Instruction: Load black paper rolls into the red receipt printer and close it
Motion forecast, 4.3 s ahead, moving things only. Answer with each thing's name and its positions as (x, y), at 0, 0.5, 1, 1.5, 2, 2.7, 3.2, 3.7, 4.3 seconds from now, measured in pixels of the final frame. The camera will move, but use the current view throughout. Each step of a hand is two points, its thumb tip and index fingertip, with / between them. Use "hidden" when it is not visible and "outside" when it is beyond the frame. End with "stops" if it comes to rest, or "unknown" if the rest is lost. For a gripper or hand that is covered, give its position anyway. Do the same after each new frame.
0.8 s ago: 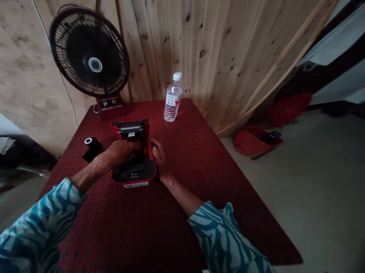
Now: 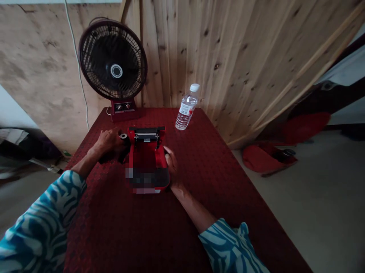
black paper roll: (105, 146) (105, 146) (100, 147) (145, 162) (149, 157) (155, 158) (151, 161) (145, 163) hidden
left hand: (123, 141)/(122, 136) (98, 132)/(97, 128) (103, 147)/(102, 144) (142, 167)/(148, 156) (146, 161)/(150, 161) (147, 168)/(149, 170) (149, 183)/(153, 178) (145, 184)/(150, 178) (122, 170)/(133, 162)

